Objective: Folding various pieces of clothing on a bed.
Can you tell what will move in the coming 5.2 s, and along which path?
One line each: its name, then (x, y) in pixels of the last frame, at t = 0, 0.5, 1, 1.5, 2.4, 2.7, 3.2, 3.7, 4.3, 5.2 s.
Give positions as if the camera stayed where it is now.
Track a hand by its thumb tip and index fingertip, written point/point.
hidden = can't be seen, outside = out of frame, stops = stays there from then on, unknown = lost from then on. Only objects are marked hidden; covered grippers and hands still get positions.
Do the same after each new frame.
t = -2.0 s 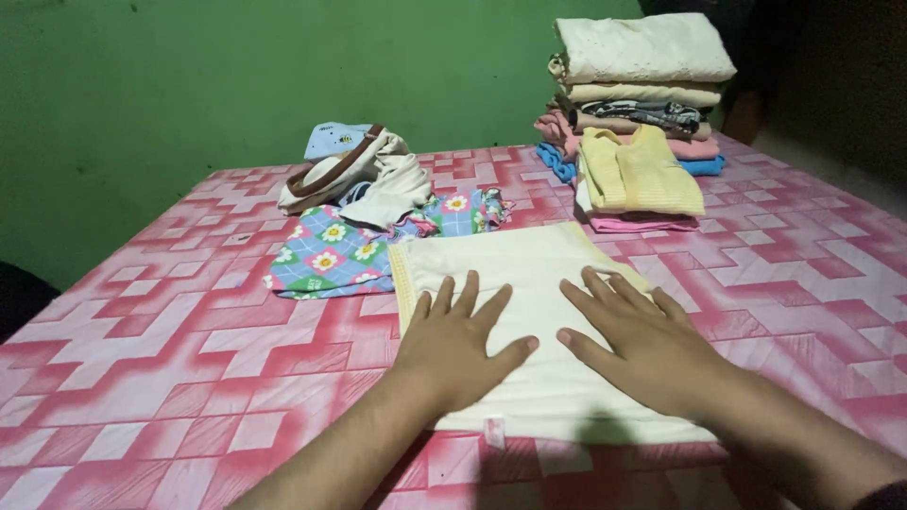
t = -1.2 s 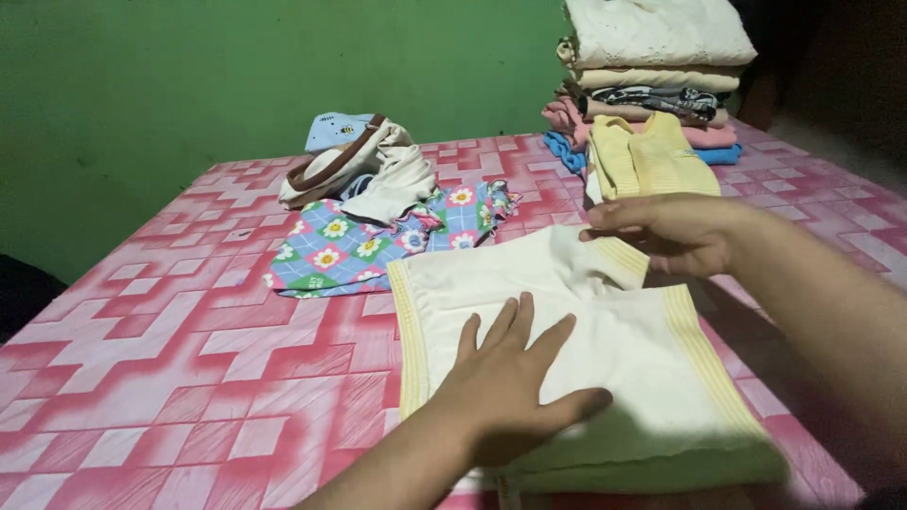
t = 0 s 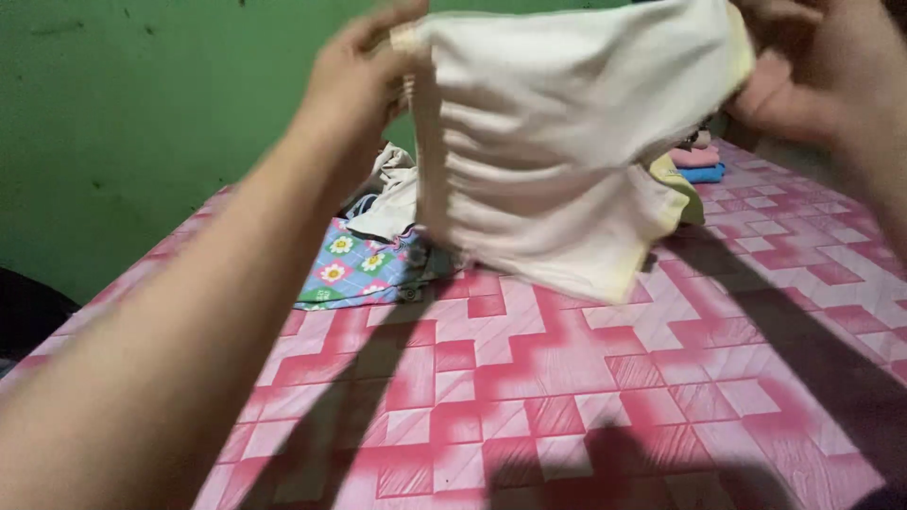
yellow striped shorts with white inside: (560, 142) (559, 110) (614, 233) (552, 341) (529, 248) (539, 309) (543, 205) (692, 276) (638, 221) (618, 278)
left hand: (421, 60)/(422, 23) outside (396, 11)/(394, 42) (480, 183)/(482, 190) (457, 135)/(473, 165) (515, 154)/(506, 182) (682, 192)/(618, 165) (733, 272)/(708, 258) (487, 187)/(468, 206) (410, 249)/(429, 256)

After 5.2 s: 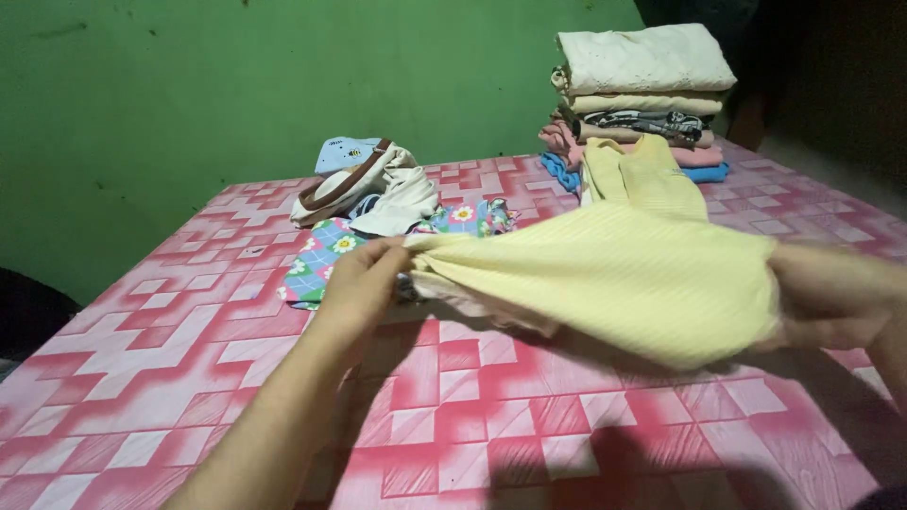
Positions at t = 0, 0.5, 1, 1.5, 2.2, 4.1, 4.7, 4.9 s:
yellow striped shorts with white inside: (609, 283) (504, 296) (571, 285) (582, 292) (568, 332) (562, 143) (568, 151) (647, 138)
left hand: (404, 254)/(422, 260) (441, 220)/(445, 218) (565, 201)/(546, 190) (484, 194)/(533, 217) (612, 234)/(588, 235) (418, 21)/(426, 27) (439, 98)/(452, 48) (510, 112)/(504, 43)
right hand: (719, 259)/(677, 268) (594, 272)/(552, 270) (576, 254)/(559, 241) (636, 207)/(594, 209) (626, 277)/(597, 244) (658, 31)/(605, 46) (709, 19)/(686, 16) (678, 6)/(662, 7)

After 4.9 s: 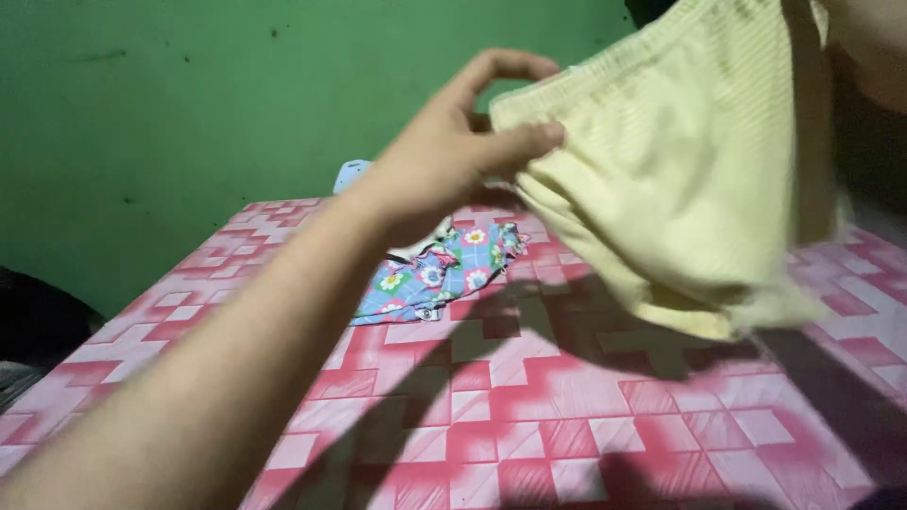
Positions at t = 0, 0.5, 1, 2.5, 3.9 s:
yellow striped shorts with white inside: (680, 163) (541, 306) (525, 311) (565, 296) (599, 345)
left hand: (557, 140)/(549, 78) (476, 358)/(447, 367) (458, 378)/(448, 372) (570, 287)/(561, 287) (594, 320)/(556, 298)
right hand: (709, 40)/(692, 40) (491, 205)/(491, 197) (575, 192)/(564, 188) (610, 337)/(597, 319) (763, 333)/(755, 368)

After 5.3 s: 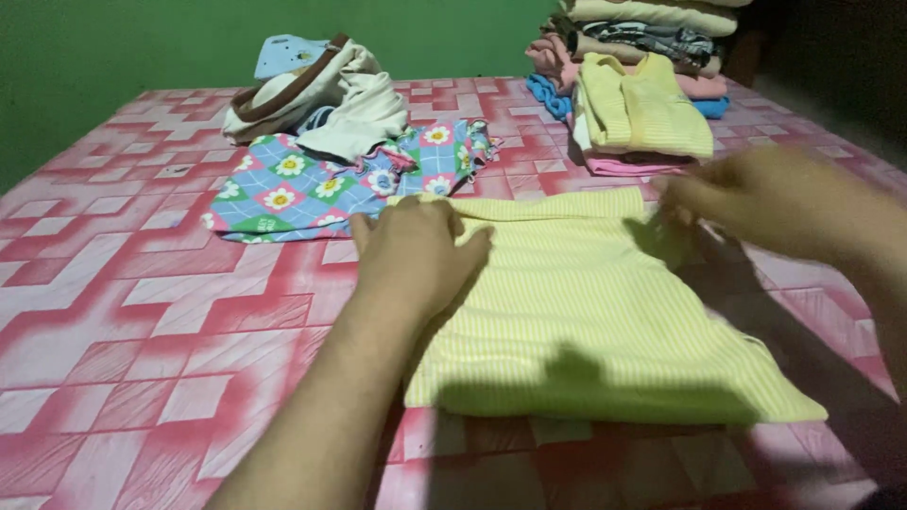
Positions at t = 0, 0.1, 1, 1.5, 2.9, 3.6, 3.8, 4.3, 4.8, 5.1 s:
yellow striped shorts with white inside: (581, 305) (580, 308) (579, 292) (578, 290) (556, 250) (572, 314) (587, 308) (585, 291) (582, 298) (579, 300)
left hand: (496, 258)/(452, 245) (472, 230)/(456, 222) (509, 260)/(479, 198) (505, 257)/(470, 213) (399, 175)/(408, 165) (373, 337)/(399, 330) (515, 271)/(526, 262) (570, 258)/(572, 231) (565, 258)/(568, 226) (574, 266)/(573, 227)
right hand: (658, 205)/(653, 218) (626, 188)/(625, 174) (608, 160)/(620, 173) (631, 134)/(621, 168) (697, 110)/(677, 102) (729, 298)/(694, 288) (690, 257)/(678, 277) (680, 242)/(644, 246) (675, 342)/(645, 268) (666, 269)/(669, 239)

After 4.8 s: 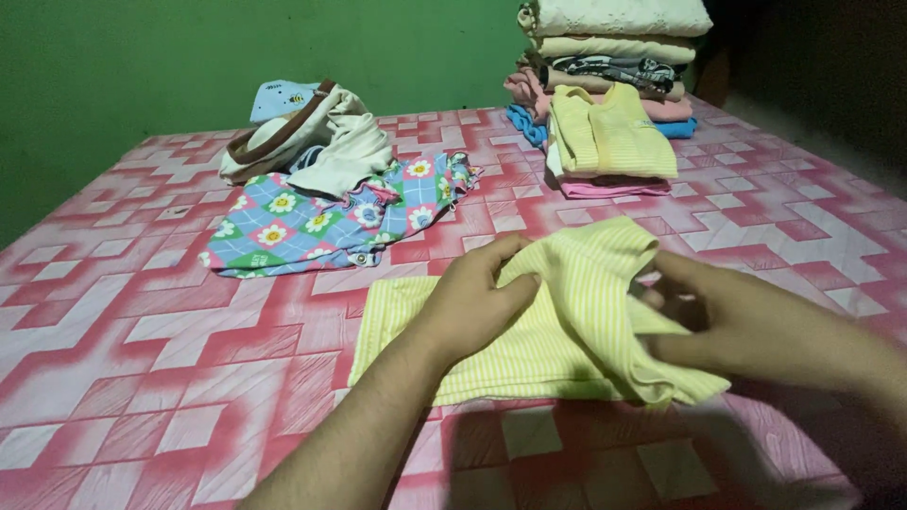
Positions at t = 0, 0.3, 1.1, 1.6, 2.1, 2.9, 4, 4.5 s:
yellow striped shorts with white inside: (553, 319) (551, 320) (538, 309) (535, 322) (527, 300) (503, 304) (482, 312) (525, 299)
left hand: (537, 280)/(541, 249) (545, 288)/(546, 251) (542, 267)/(517, 223) (462, 277)/(431, 266) (413, 284)/(414, 265) (402, 285)/(380, 245) (402, 292)/(371, 246) (409, 234)/(418, 253)
right hand: (646, 356)/(617, 286) (633, 287)/(637, 257) (644, 265)/(608, 275) (713, 260)/(699, 281) (673, 239)/(651, 253) (582, 220)/(582, 244) (513, 307)/(515, 234) (590, 230)/(564, 229)

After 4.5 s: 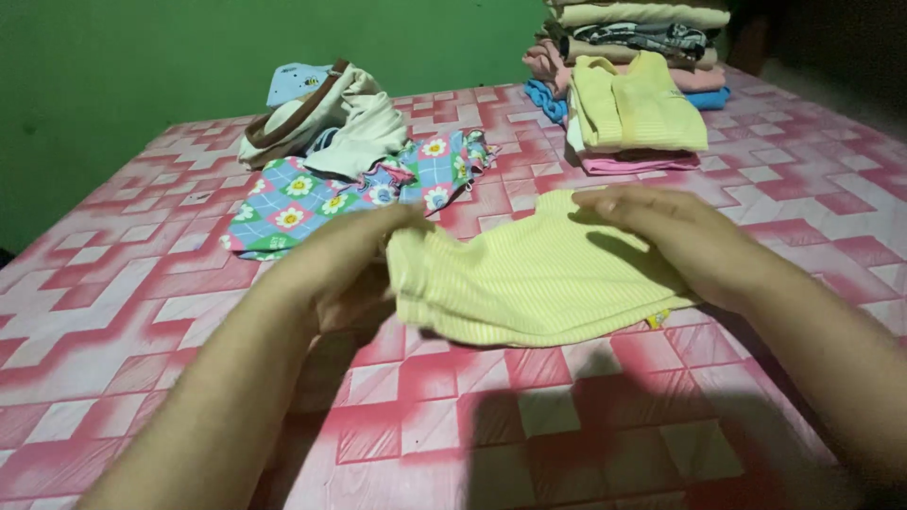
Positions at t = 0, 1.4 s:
yellow striped shorts with white inside: (539, 276) (609, 253)
left hand: (421, 212)/(430, 232) (630, 339)/(595, 240)
right hand: (606, 206)/(579, 205) (657, 177)/(657, 206)

